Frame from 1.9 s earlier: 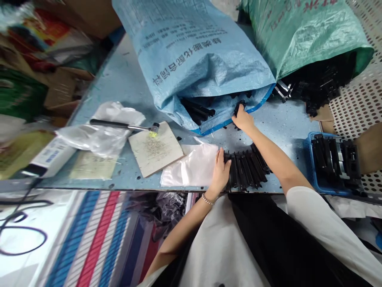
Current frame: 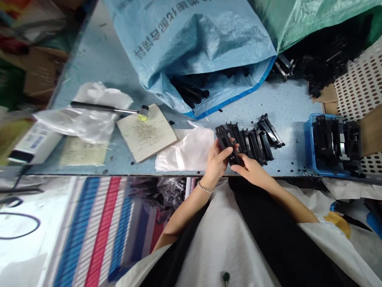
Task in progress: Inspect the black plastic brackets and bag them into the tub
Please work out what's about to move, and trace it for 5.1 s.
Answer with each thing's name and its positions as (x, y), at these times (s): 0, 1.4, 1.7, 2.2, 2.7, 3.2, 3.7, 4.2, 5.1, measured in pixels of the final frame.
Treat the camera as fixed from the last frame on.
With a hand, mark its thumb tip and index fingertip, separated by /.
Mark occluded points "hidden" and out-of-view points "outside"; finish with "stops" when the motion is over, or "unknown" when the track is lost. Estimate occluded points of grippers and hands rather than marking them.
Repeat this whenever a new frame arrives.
black plastic bracket: (227, 144) (196, 130) (198, 135) (200, 167) (196, 152) (135, 239) hidden hidden hidden
small clear plastic bag: hidden (194, 155) (194, 155) (191, 149) (198, 147) (157, 205) (157, 198) (164, 190) hidden
left hand: (233, 147)/(228, 140) (194, 150)/(186, 150) (185, 153)/(190, 153) (184, 155)/(190, 143) (198, 175)/(209, 159) (133, 201)/(142, 197) (157, 199)/(157, 201) (175, 189)/(175, 189) (198, 147)/(197, 150)
right hand: (233, 164)/(232, 157) (208, 139)/(204, 142) (206, 142)/(205, 146) (212, 172)/(215, 176) (208, 158)/(209, 162) (226, 150)/(222, 144) (236, 146)/(237, 139) (239, 149)/(246, 142) (235, 155)/(240, 156)

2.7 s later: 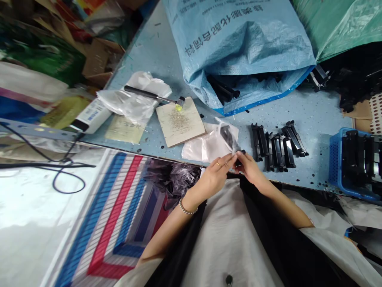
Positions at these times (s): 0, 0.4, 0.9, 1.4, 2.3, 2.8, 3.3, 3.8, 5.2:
black plastic bracket: (232, 146) (183, 210) hidden hidden hidden hidden hidden hidden hidden
black plastic bracket: (258, 141) (258, 141) (258, 141) (256, 142) (263, 140) (238, 160) (234, 159) (218, 163) hidden
black plastic bracket: (273, 151) (273, 151) (273, 151) (273, 151) (273, 151) (273, 151) (273, 151) (273, 151) (244, 137)
small clear plastic bag: (227, 142) (190, 187) (173, 184) (181, 179) hidden hidden hidden hidden hidden
small clear plastic bag: hidden hidden hidden hidden (220, 145) (221, 144) (220, 145) (214, 157) hidden
left hand: (223, 169)/(237, 155) (172, 179)/(179, 178) (174, 185)/(173, 188) (191, 179)/(190, 179) (222, 143)/(221, 146) (215, 143)/(217, 142) (213, 151)/(223, 141) (220, 189)/(227, 174) (213, 149)/(221, 144)
right hand: (235, 154)/(232, 158) (253, 150)/(248, 144) (260, 148)/(260, 142) (261, 152)/(268, 145) (262, 156)/(264, 158) (243, 171)/(243, 172) (238, 169)/(234, 169) (237, 174)/(231, 170) (242, 153)/(241, 151)

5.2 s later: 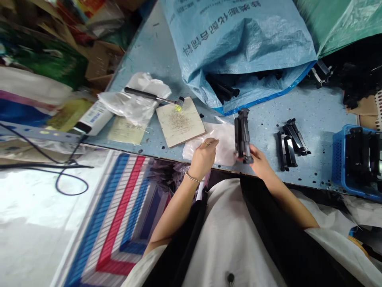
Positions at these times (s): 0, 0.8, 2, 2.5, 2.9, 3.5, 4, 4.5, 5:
black plastic bracket: (242, 136) (238, 155) hidden hidden hidden hidden hidden hidden hidden
black plastic bracket: (286, 151) (286, 151) (255, 142) (238, 128) (238, 129) (233, 160) (223, 154) hidden hidden
black plastic bracket: (297, 137) (297, 137) (297, 137) (297, 137) (297, 137) (297, 137) (297, 137) (285, 132) (272, 147)
small clear plastic bag: hidden hidden (222, 140) (221, 145) (220, 146) (219, 142) (220, 148) (192, 180) hidden
left hand: (213, 149)/(221, 143) (219, 168)/(232, 155) (231, 147)/(230, 149) (223, 147)/(215, 146) (220, 146)/(213, 146) (210, 149)/(218, 138) (226, 182)/(241, 171) (194, 187)/(195, 187) (227, 146)/(227, 150)
right hand: (242, 153)/(241, 150) (243, 167)/(236, 167) (256, 154)/(255, 156) (237, 142)/(236, 143) (235, 142)/(234, 144) (241, 169)/(236, 176) (227, 170)/(228, 173) (290, 144)/(289, 133) (270, 154)/(279, 150)

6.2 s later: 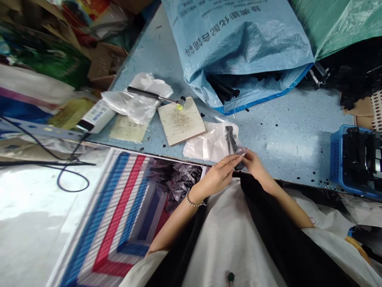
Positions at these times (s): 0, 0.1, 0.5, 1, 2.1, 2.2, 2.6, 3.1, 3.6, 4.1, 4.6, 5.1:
black plastic bracket: hidden hidden hidden hidden (275, 131) (270, 127) (272, 130) (305, 133) stops
black plastic bracket: hidden hidden hidden hidden hidden hidden hidden (276, 99) (285, 127) (273, 127) (274, 143) (287, 141)
small clear plastic bag: (230, 143) (227, 145) (188, 179) hidden hidden hidden hidden hidden hidden hidden hidden hidden
left hand: (235, 170)/(247, 156) (237, 177)/(247, 164) (197, 183)/(194, 185) (219, 150)/(225, 147) (268, 116)/(261, 128) (261, 110)/(258, 126) (259, 110)/(261, 120) (258, 101)/(252, 99) (274, 132)/(264, 120) (261, 117)/(260, 127) (254, 102)/(252, 99) (260, 105)/(258, 113)
right hand: (234, 157)/(234, 155) (232, 163)/(230, 157) (243, 154)/(241, 153) (251, 149)/(249, 150) (271, 126)/(265, 135) (259, 144)/(259, 146) (266, 151)/(266, 155) (269, 141)/(272, 128) (284, 129)/(279, 135) (253, 156)/(255, 156) (261, 158)/(265, 164) (284, 127)/(280, 123)

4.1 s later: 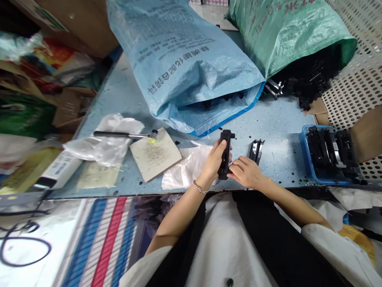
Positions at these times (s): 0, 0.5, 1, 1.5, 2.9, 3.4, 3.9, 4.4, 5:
black plastic bracket: (224, 155) (243, 159) stops
black plastic bracket: hidden hidden (225, 115) (229, 151) (229, 164) stops
black plastic bracket: hidden hidden hidden hidden (225, 114) (226, 150) (215, 153) hidden hidden
black plastic bracket: hidden hidden hidden hidden hidden (236, 97) (236, 97) (237, 95) (238, 122)
left hand: (224, 139)/(228, 146) (223, 122)/(222, 119) (224, 126)/(226, 132) (234, 156)/(226, 142) (227, 118)/(223, 117) (228, 151)/(226, 141) (217, 150)/(214, 142) (232, 103)/(236, 98) (241, 135)/(233, 132)
right hand: (226, 176)/(231, 174) (241, 171)/(246, 176) (250, 141)/(248, 137) (237, 140)/(241, 150) (250, 145)/(246, 140) (237, 141)/(237, 142) (235, 154)/(237, 154) (249, 148)/(247, 143) (244, 136)/(244, 125)

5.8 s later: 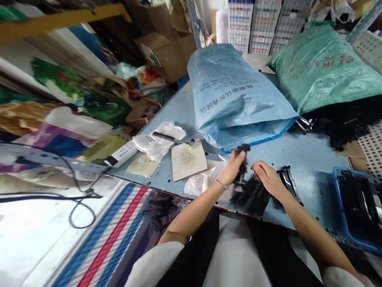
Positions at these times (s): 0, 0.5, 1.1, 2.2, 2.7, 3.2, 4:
black plastic bracket: (241, 163) (248, 168) (250, 183) hidden hidden hidden hidden
black plastic bracket: hidden hidden hidden (255, 184) (236, 163) (231, 161) (233, 201)
left hand: (246, 153)/(243, 155) (251, 164)/(244, 155) (253, 196)/(250, 173) (228, 182)/(225, 182) (223, 183)/(223, 183) (210, 187)/(217, 187) (206, 189)/(211, 170)
right hand: (255, 167)/(253, 174) (247, 187)/(248, 190) (279, 205)/(290, 192) (263, 199)/(264, 194) (240, 173)/(235, 177) (234, 172)/(236, 174) (241, 206)/(233, 219)

